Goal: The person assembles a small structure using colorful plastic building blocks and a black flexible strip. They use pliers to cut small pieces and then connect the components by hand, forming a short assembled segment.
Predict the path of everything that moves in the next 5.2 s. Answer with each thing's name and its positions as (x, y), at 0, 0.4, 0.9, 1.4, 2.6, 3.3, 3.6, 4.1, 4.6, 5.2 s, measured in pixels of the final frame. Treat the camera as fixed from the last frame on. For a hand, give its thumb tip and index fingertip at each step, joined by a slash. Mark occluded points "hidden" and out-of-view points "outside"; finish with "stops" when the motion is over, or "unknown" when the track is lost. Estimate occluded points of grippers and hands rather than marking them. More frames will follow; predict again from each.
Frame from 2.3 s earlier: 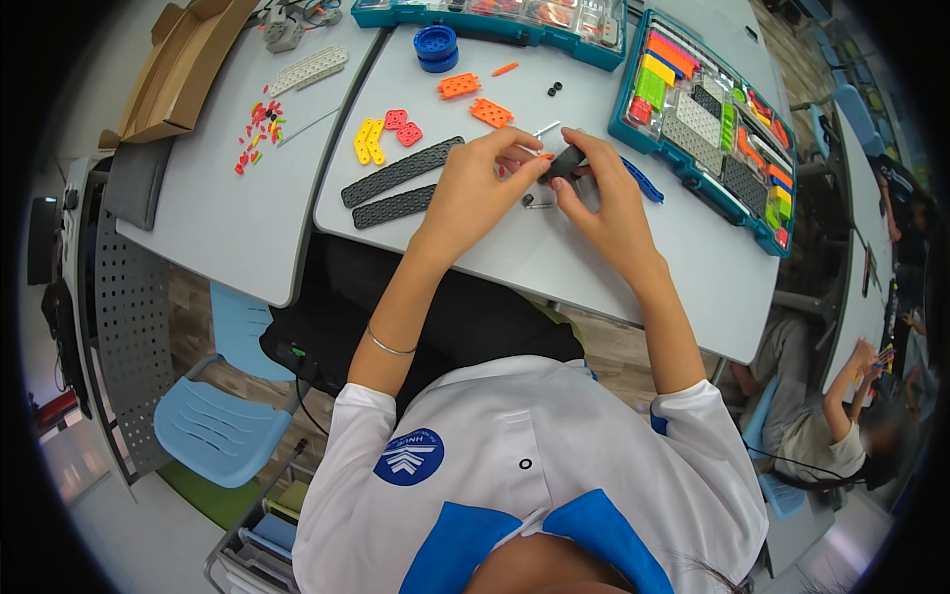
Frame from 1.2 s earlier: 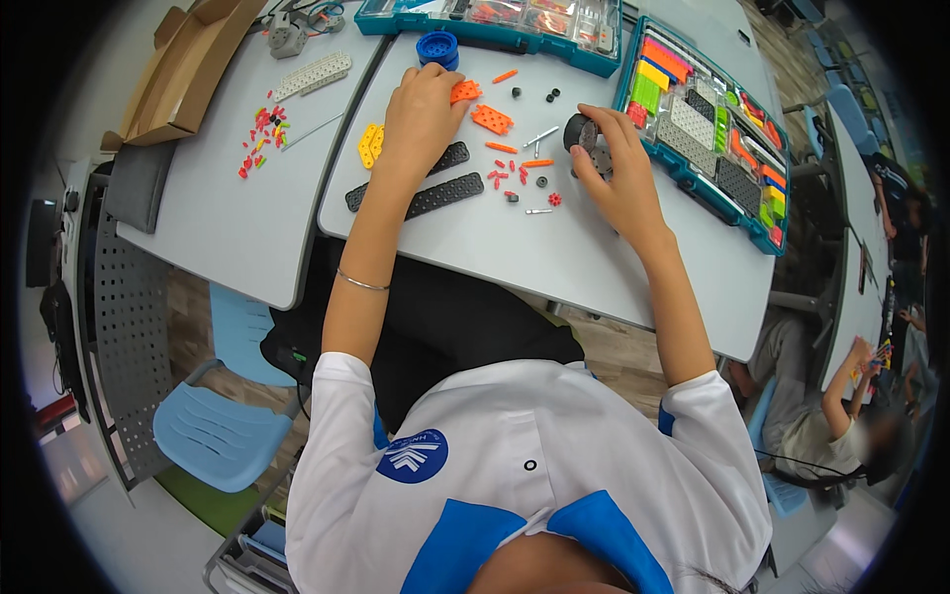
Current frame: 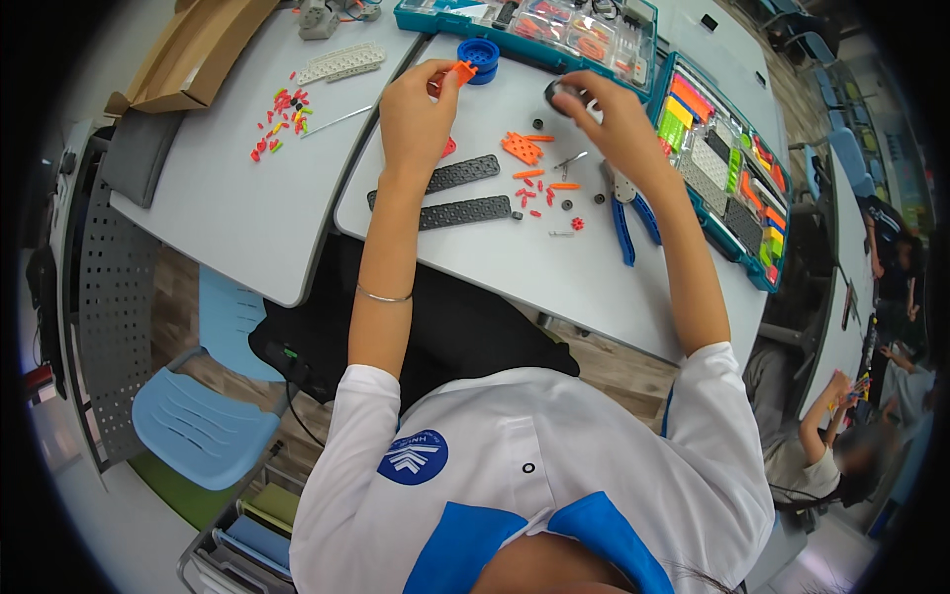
black tire wheel with gray hub: (563, 97) (572, 109) (554, 90) (524, 86) stops
orange perforated plate: (463, 73) (479, 93) (479, 101) hidden (478, 99) stops
small black ring spacer: (567, 205) (567, 205) (567, 205) (567, 205) (567, 200) (559, 129) hidden hidden hidden hidden
left hand: (454, 74)/(453, 65) (471, 93)/(470, 79) (469, 95)/(471, 81) (509, 117)/(512, 105) (519, 160)/(518, 147) (520, 116)/(516, 107) (522, 128)/(520, 112) (516, 118)/(511, 106) (508, 115)/(506, 102) (451, 56)/(457, 41)
right hand: (553, 109)/(562, 90) (566, 114)/(577, 92) (542, 98)/(550, 74) (553, 130)/(552, 112) (576, 203)/(572, 190) (555, 143)/(554, 130) (541, 130)/(538, 115) (543, 130)/(544, 116) (549, 129)/(548, 116) (586, 149)/(588, 144)

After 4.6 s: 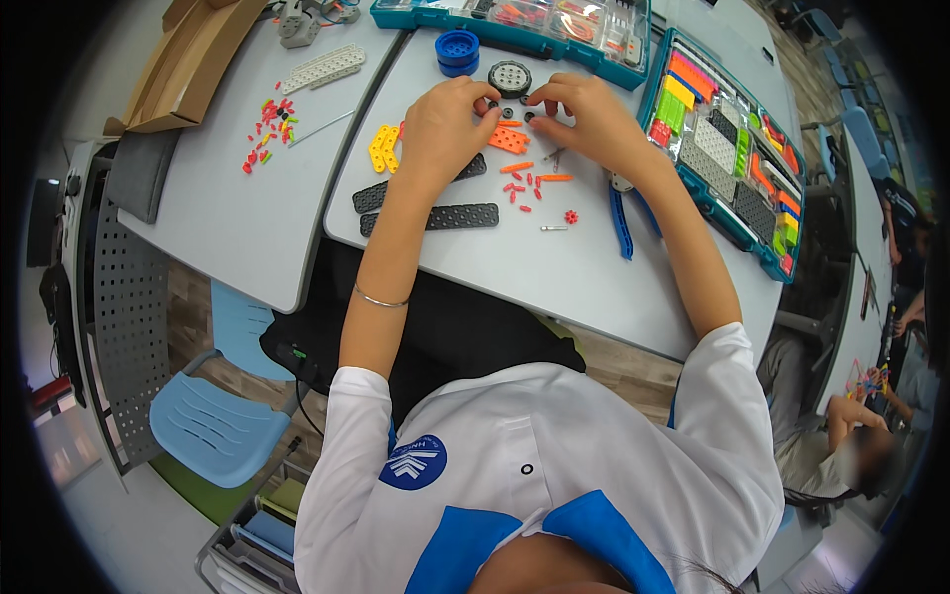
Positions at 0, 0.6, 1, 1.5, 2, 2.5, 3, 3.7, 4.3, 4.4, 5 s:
orange perforated plate: (509, 140) (509, 140) (509, 140) (509, 140) (509, 140) (509, 140) (509, 140) (509, 140) (495, 139) (487, 134) (463, 126)
red square perforated plate: hidden hidden (426, 144) (426, 144) (426, 144) (430, 141) (498, 172) (431, 139) stops
short orange rod: (554, 178) (554, 178) (554, 178) (554, 178) (554, 178) (552, 177) (535, 180) (541, 175) (548, 155) (546, 153) (512, 151)
left hand: (495, 111)/(492, 97) (422, 57)/(426, 41) (366, 211)/(362, 190) (410, 253)/(392, 230) (417, 166)/(406, 143) (436, 144)/(427, 119) (494, 177)/(485, 149) (433, 135)/(431, 125) (476, 143)/(468, 136) (470, 142)/(462, 136) (447, 136)/(440, 133)
right hand: (539, 122)/(538, 108) (580, 141)/(582, 135) (584, 143)/(595, 139) (507, 184)/(510, 169) (542, 230)/(536, 208) (561, 189)/(560, 176) (541, 191)/(539, 179) (555, 183)/(553, 173) (556, 169)/(563, 163) (556, 168)/(562, 162) (526, 153)/(527, 146)

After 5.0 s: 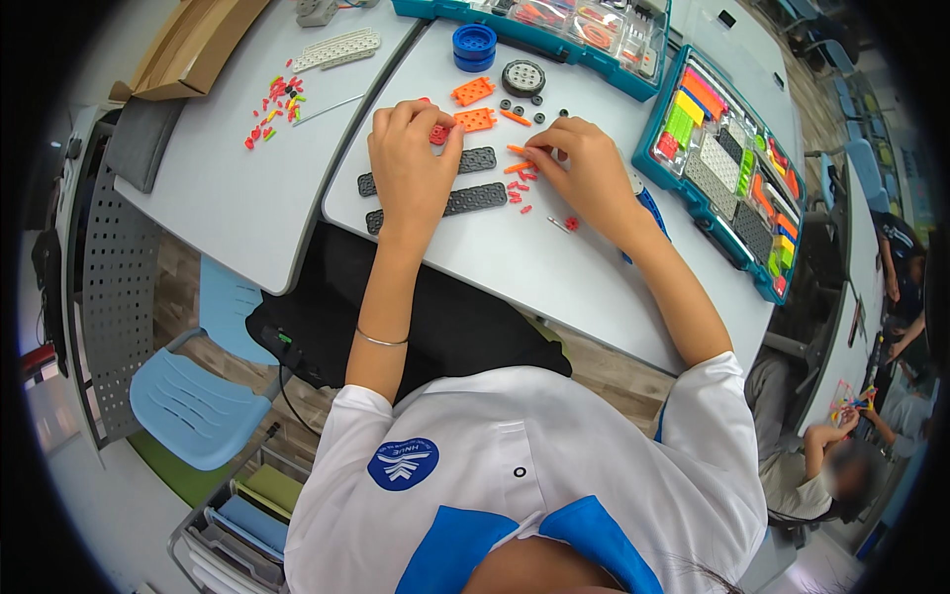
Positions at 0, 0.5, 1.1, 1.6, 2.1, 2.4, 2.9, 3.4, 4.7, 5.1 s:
short orange rod: (515, 117) (519, 134) (519, 155) (519, 148) stops
small red gear: (572, 224) (572, 224) (572, 224) (572, 224) (571, 222) (575, 203) (566, 169) stops
left hand: (457, 128)/(450, 125) (449, 123)/(444, 121) (449, 126)/(445, 122) (450, 127)/(446, 123) (450, 125)/(446, 120) (402, 129)/(400, 119) (340, 184)/(326, 162) (358, 171)/(364, 164) (254, 513)/(272, 301) (419, 195)/(371, 156)
right hand: (534, 153)/(535, 147) (539, 133)/(536, 127) (540, 154)/(532, 149) (530, 159)/(525, 147) (581, 223)/(577, 212) (578, 208)/(576, 197) (572, 177)/(573, 157) (579, 166)/(578, 153) outside (548, 235)/(555, 187)

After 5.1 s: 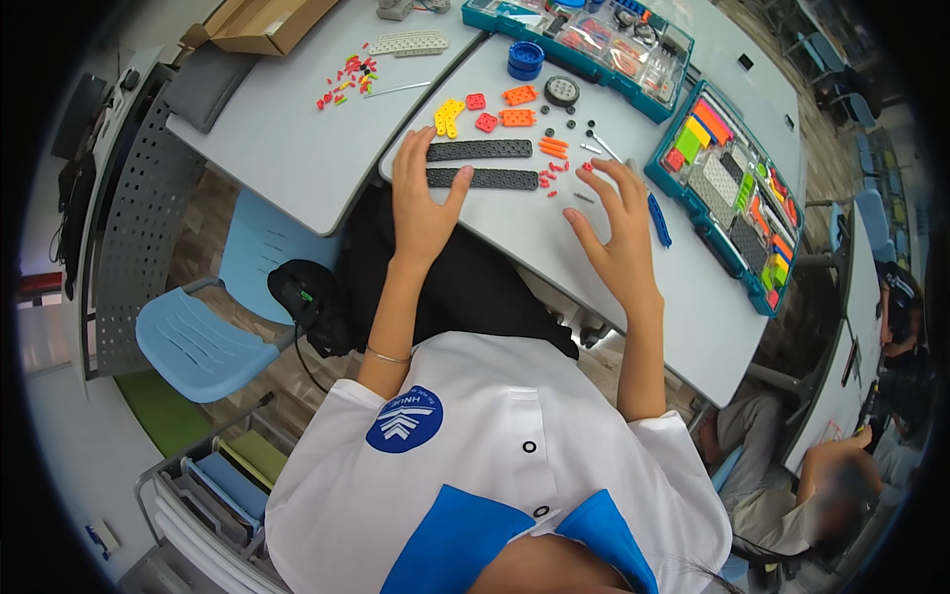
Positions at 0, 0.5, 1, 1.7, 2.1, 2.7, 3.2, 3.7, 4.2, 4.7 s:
long black perforated strip: (482, 178) (482, 178) (482, 178) (483, 171) (482, 158) (475, 156) (486, 149) stops
red square perforated plate: (485, 122) (485, 122) (485, 122) (485, 122) (485, 122) (485, 122) (489, 125) (510, 135) (536, 152) (535, 152)
left hand: (467, 171)/(433, 131) (473, 170)/(447, 134) (479, 170)/(455, 135) (441, 182)/(432, 149) (441, 185)/(439, 154) (450, 169)/(452, 145) (494, 132)/(493, 111) (512, 147)/(527, 102) (533, 169)/(549, 119) (535, 168)/(537, 121)
right hand: (570, 216)/(581, 176) (564, 215)/(568, 180) (569, 211)/(569, 180) (580, 199)/(582, 180) (578, 165)/(583, 150) (570, 147)/(569, 136) (573, 177)/(575, 166) (564, 163)/(571, 155) (555, 154)/(558, 144) (550, 158)/(556, 148)

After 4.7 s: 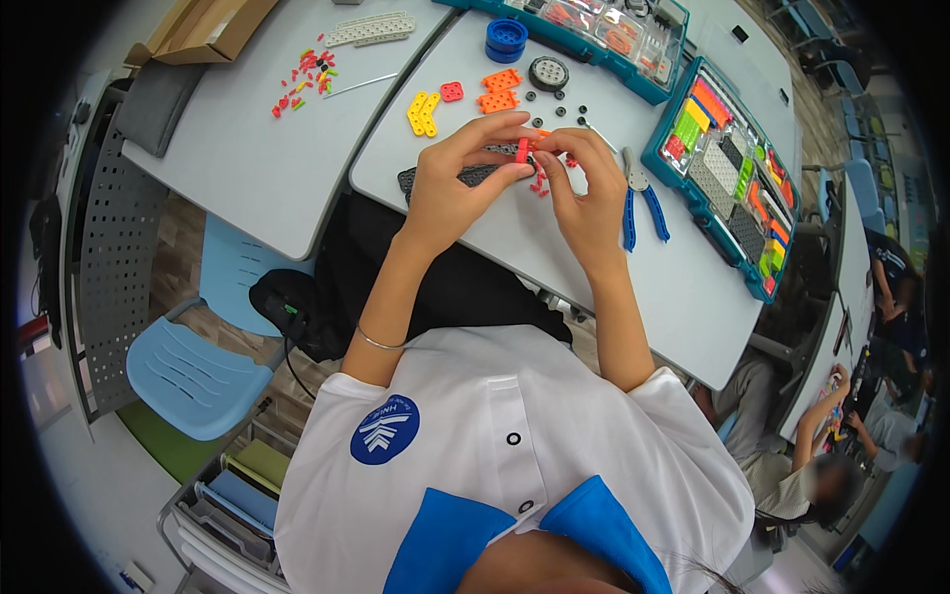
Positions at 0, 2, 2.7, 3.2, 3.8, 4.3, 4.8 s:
red square perforated plate: (522, 151) (494, 154) (509, 161) (510, 164) (519, 174) stops
left hand: (523, 169)/(522, 115) (489, 157)/(484, 121) (507, 169)/(510, 139) (508, 168)/(513, 144) (519, 183)/(521, 151) stops
right hand: (539, 156)/(545, 145) (562, 175)/(562, 162) (544, 170)/(550, 167) (562, 175)/(551, 151) (544, 181)/(545, 164) (533, 184)/(531, 169) (529, 187)/(524, 171)

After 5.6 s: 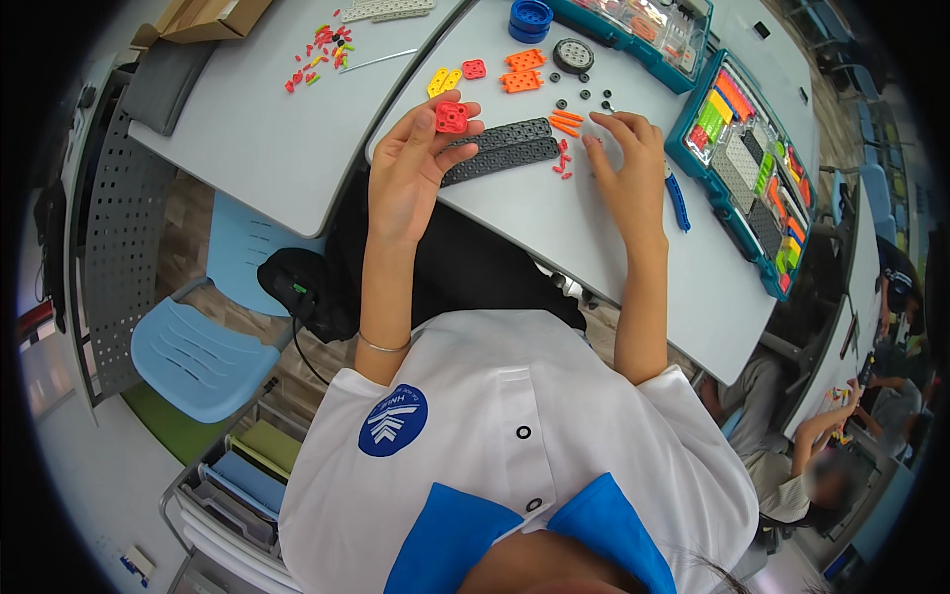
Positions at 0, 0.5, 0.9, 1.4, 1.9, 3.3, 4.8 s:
long black perforated strip: (491, 138) (491, 138) (491, 138) (491, 138) (491, 138) (491, 138) (496, 118)
red square perforated plate: (451, 117) (460, 122) (467, 124) (497, 137) (517, 148) (510, 160) (493, 157)
short metal pin: hidden hidden (608, 123) (609, 119) (531, 153) hidden hidden
left hand: (421, 111)/(452, 93) (434, 117)/(461, 98) (449, 124)/(465, 100) (482, 140)/(499, 110) (512, 157)/(516, 124) (495, 172)/(492, 141) (429, 138)/(440, 135)
right hand: (587, 141)/(591, 119) (580, 143)/(582, 123) (620, 136)/(627, 126) (603, 131)/(604, 125) (542, 159)/(542, 144) (521, 168)/(513, 144) (506, 157)/(491, 137)

